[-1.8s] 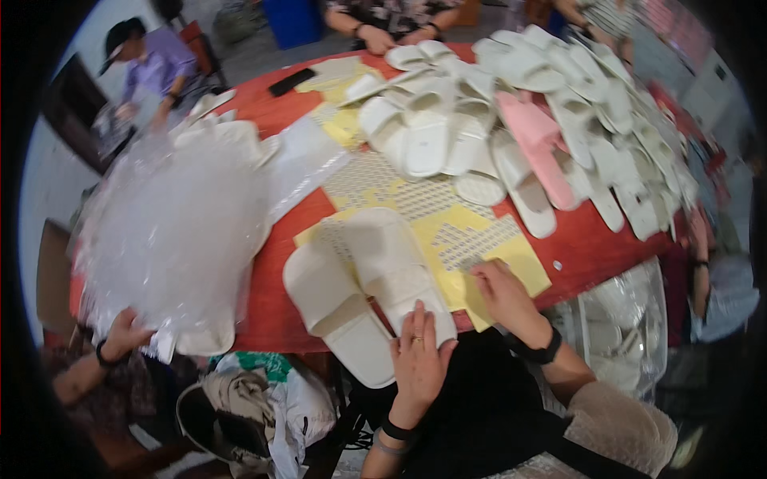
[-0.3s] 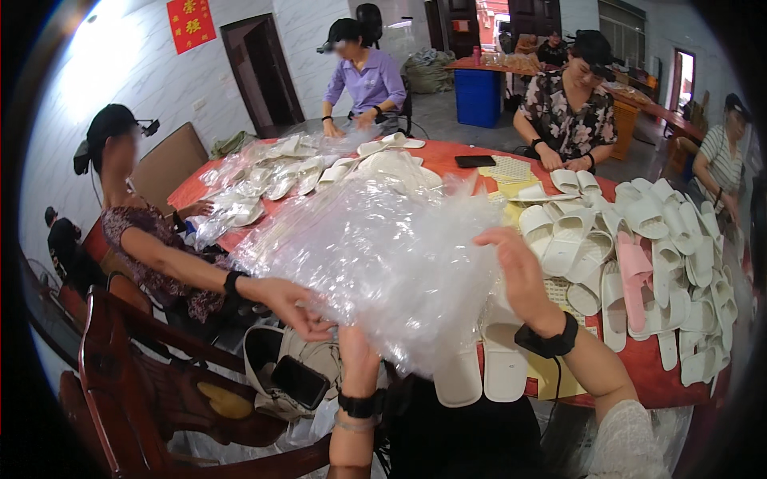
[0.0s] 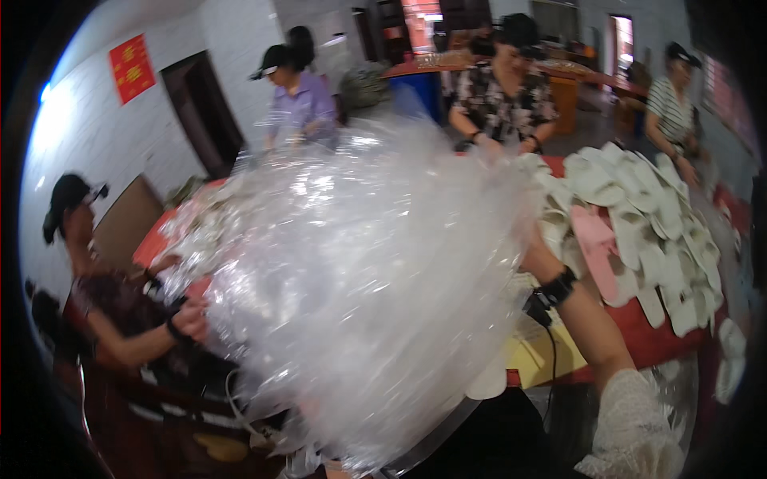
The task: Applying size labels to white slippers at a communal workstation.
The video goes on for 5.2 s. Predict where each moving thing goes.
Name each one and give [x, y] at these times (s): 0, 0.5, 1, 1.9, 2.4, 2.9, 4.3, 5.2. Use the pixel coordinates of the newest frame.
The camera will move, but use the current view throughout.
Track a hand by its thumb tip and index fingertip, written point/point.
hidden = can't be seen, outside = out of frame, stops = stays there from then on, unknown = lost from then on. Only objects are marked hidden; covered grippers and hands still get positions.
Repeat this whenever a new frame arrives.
bundle of clear plastic bags: [366, 287] [383, 281] [463, 320] [744, 244] [742, 304] [736, 316] [731, 261] [731, 261]
left hand: [350, 344]/[351, 331] [433, 313]/[440, 303] [395, 361]/[398, 356] [404, 353]/[407, 346] [405, 374]/[408, 368] [522, 396]/[524, 372] [527, 389]/[521, 359] [523, 384]/[520, 360]
right hand: [521, 193]/[493, 201] [577, 304]/[544, 304] [544, 285]/[520, 294] [725, 325]/[728, 315] [722, 361]/[726, 356] [718, 377]/[725, 368] [522, 349]/[524, 346] [523, 347]/[523, 343]

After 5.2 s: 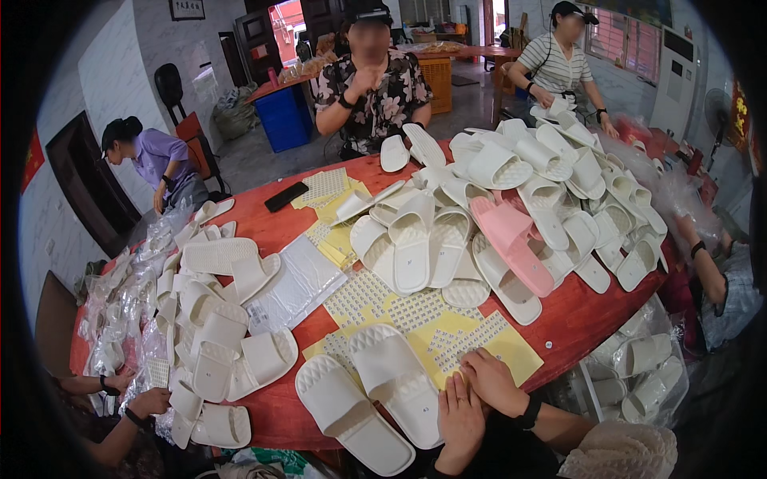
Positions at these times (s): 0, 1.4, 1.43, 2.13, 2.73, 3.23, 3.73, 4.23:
small round size 43 sticker: hidden hidden hidden hidden [472, 377] [432, 426] [418, 428] hidden
left hand: [481, 401]/[469, 379] [487, 401]/[469, 372] [488, 401]/[469, 372] [489, 400]/[470, 375] [477, 397]/[463, 381] [434, 431]/[427, 428] [422, 437]/[414, 435] [372, 447]/[363, 448]
right hand: [466, 368]/[465, 363] [466, 364]/[467, 359] [466, 364]/[467, 359] [468, 363]/[469, 357] [476, 371]/[477, 369] [440, 427]/[442, 423] [430, 434]/[429, 424] [433, 432]/[429, 426]

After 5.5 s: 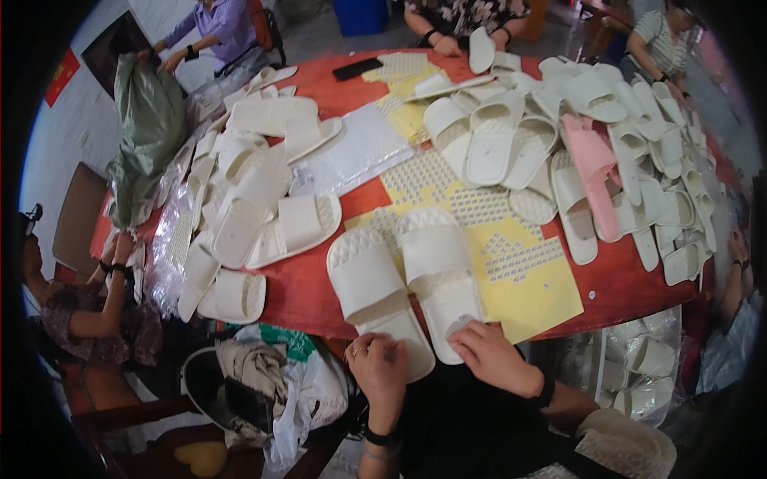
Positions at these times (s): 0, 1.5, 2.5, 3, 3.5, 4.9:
white slipper: [376, 302] [380, 305] [378, 306] [564, 252] [671, 231] [662, 234]
white slipper: [440, 283] [444, 286] [440, 276] [637, 248] [702, 251] [688, 247]
left hand: [398, 346]/[389, 345] [395, 344]/[361, 334] [398, 355]/[389, 350] [441, 363]/[443, 358] [472, 355]/[473, 351] [440, 330]/[435, 326]
right hand: [457, 349]/[454, 343] [453, 351]/[450, 341] [396, 325]/[405, 289] [542, 318]/[588, 267] [669, 258]/[682, 250] [507, 340]/[506, 313]

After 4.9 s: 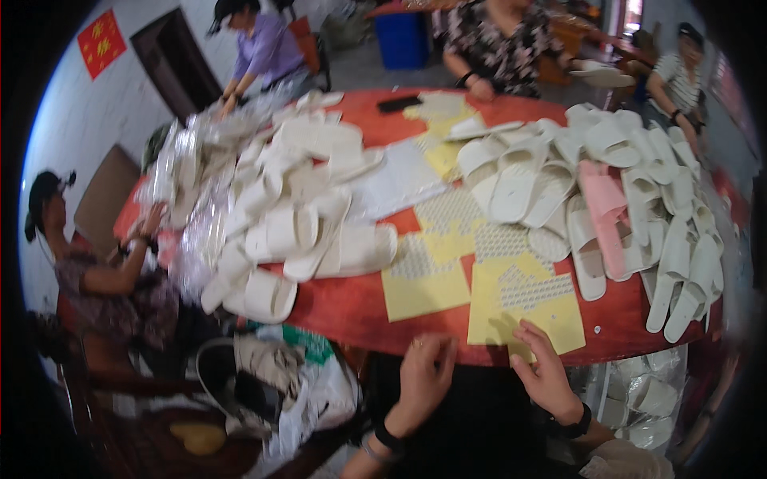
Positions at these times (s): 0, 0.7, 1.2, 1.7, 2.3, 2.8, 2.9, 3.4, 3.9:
white slipper: [285, 234] [262, 239] [222, 177] [390, 268] [421, 314] [402, 325] [401, 323] stops
white slipper: hidden hidden [245, 215] [427, 308] [490, 306] [463, 308] stops
left hand: [454, 344]/[450, 340] [304, 220]/[284, 224] [198, 161]/[218, 152] [356, 282]/[381, 259] [398, 368]/[379, 362] [403, 375]/[405, 372] [408, 376]/[402, 372] [415, 364]/[409, 361] [412, 361]/[405, 360]
right hand: [513, 360]/[515, 336] [498, 374]/[502, 348] [468, 382]/[471, 353] [453, 378]/[458, 336] [497, 341]/[520, 304] [488, 339]/[495, 305] [487, 338]/[491, 307] [478, 345]/[483, 339] [473, 341]/[480, 339]

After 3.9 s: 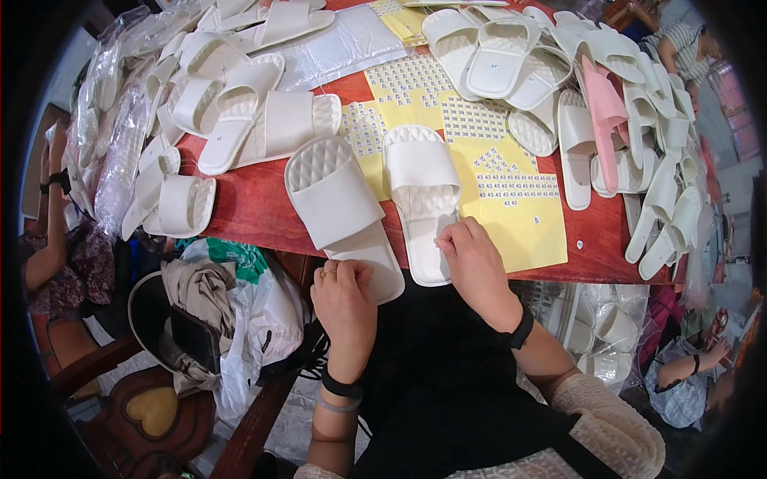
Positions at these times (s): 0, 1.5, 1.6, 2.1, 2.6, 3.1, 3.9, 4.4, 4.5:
small round size 39 sticker: hidden [437, 245] [436, 245] [436, 245] [459, 267] [432, 285] [431, 293] [442, 293] [443, 290]
small round size 37 sticker: hidden hidden hidden hidden hidden [438, 280] [573, 247] [583, 244] [583, 244]
left hand: [365, 270]/[356, 269] [434, 291]/[432, 289] [439, 289]/[435, 287] [440, 290]/[434, 288] [423, 281]/[419, 279] [427, 284]/[419, 279] [438, 293]/[435, 288] [448, 291]/[438, 274] [445, 290]/[436, 270]
right hand: [441, 244]/[449, 242] [445, 251]/[447, 242] [445, 252]/[446, 242] [445, 249]/[449, 241] [466, 268]/[470, 264] [448, 292]/[455, 287] [577, 249]/[582, 247] [549, 258]/[553, 254] [516, 271]/[518, 264]

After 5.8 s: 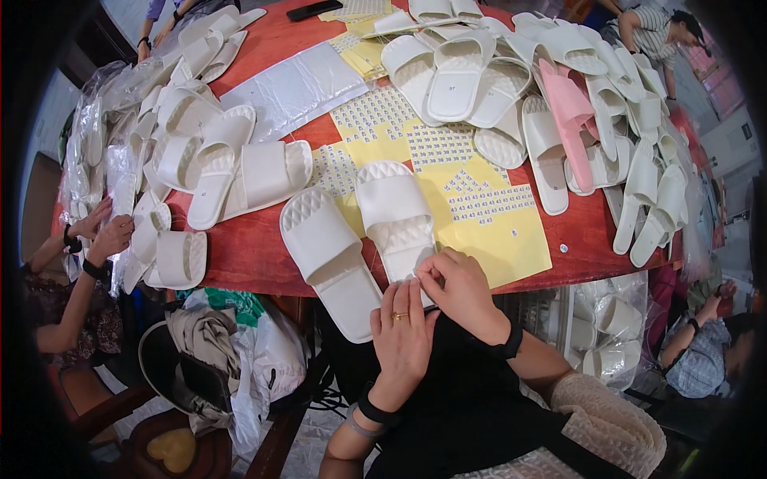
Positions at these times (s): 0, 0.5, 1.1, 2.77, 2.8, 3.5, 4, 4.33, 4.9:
white slipper: [330, 262] [330, 262] [330, 262] [337, 259] [337, 261] [335, 254] [336, 256] [335, 260] [344, 235]
white slipper: [397, 231] [400, 231] [401, 232] [403, 233] [403, 233] [403, 233] [403, 233] [401, 232] [413, 213]
small round size sticker: hidden hidden hidden [480, 186] [467, 193] [361, 295] [359, 296] [357, 297] hidden
left hand: [431, 312]/[414, 282] [431, 313]/[414, 277] [427, 309]/[415, 271] [374, 338]/[352, 311] [372, 336]/[348, 311] [388, 332]/[364, 305] [389, 330]/[362, 297] [384, 330]/[346, 299] [360, 331]/[314, 305]
right hand: [422, 274]/[429, 274] [428, 267]/[435, 257] [496, 180]/[495, 176] [482, 190]/[484, 188] [471, 204]/[473, 202] [369, 298]/[360, 289] [398, 318]/[390, 312] [404, 306]/[393, 272] [355, 287]/[370, 245]

